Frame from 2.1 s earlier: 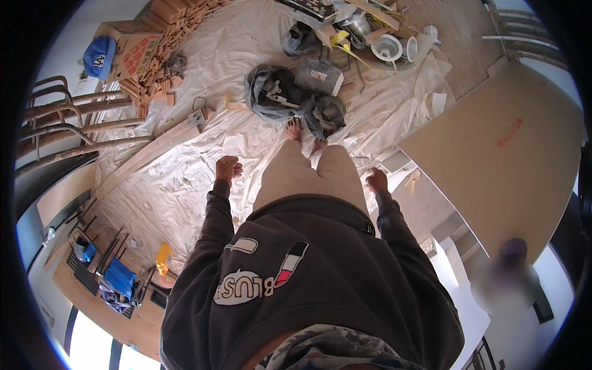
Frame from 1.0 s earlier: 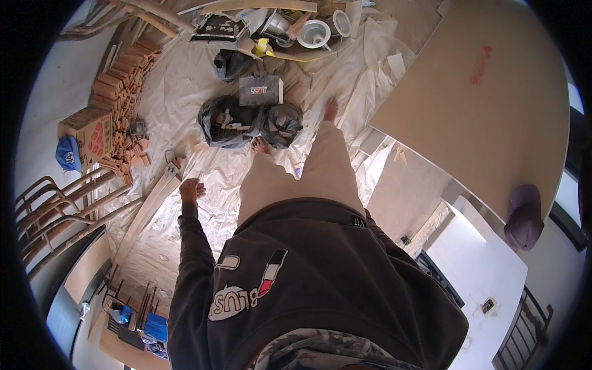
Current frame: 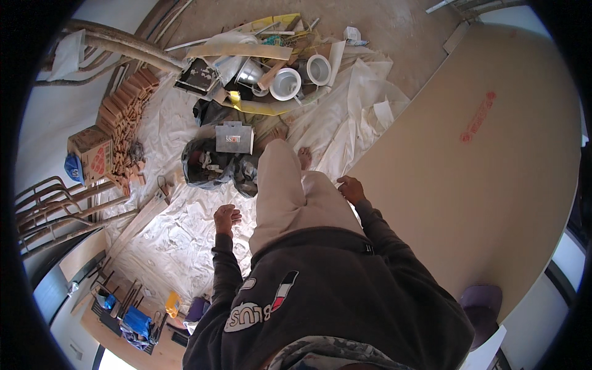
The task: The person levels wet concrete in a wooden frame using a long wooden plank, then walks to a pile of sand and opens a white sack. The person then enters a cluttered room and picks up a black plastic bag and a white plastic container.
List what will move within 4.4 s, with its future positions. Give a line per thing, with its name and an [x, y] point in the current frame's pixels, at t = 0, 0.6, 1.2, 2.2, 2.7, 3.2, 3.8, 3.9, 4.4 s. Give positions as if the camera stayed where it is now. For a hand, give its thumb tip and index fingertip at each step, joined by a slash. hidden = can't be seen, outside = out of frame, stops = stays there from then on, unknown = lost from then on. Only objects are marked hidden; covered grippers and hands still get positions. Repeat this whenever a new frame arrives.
left hand: [232, 207]/[234, 206] [228, 173]/[232, 173] [245, 145]/[247, 146] [303, 152]/[287, 164] [299, 144]/[279, 156] stops
right hand: [341, 187]/[339, 181] [340, 158]/[339, 153] [336, 125]/[336, 116] [352, 123]/[361, 111] stops

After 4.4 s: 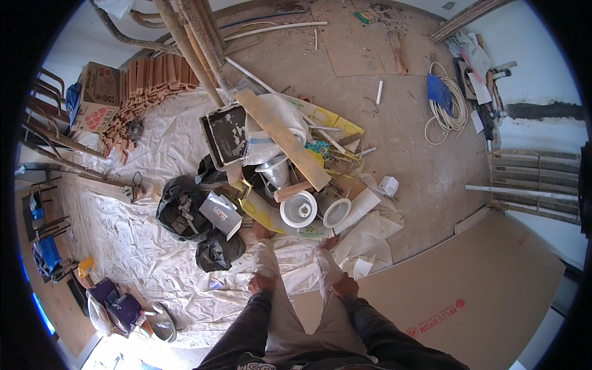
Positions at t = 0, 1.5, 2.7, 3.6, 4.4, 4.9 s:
long flat wooden plank: [283, 138] [283, 138] [285, 151] [286, 158] stops
short reddish wooden batten: [292, 191] [292, 191] [292, 191] [294, 190] [308, 192] [345, 189]
right hand: [332, 288]/[346, 276] [333, 289]/[346, 276] [307, 185]/[306, 177] [321, 183]/[316, 171] [313, 199]/[309, 191] [354, 198]/[362, 193]

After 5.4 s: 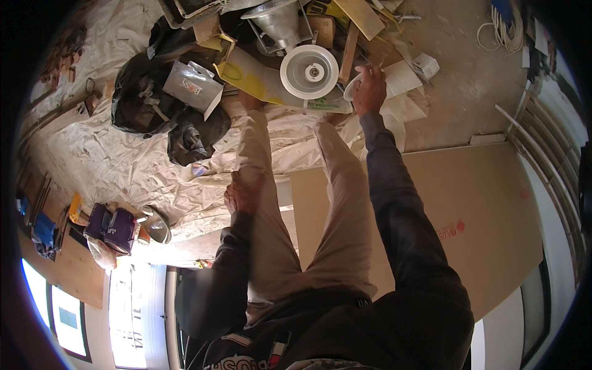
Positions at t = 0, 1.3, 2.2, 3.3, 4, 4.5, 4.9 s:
silver recessed light fixture: [277, 24] [320, 24] [354, 34] [325, 21] stops
black cement-stained tray: [190, 9] [190, 9] [190, 9] [190, 9] outside outside outside
right hand: [358, 81]/[359, 69] [358, 38]/[360, 32] [378, 59]/[388, 51] [237, 13]/outside outside outside outside

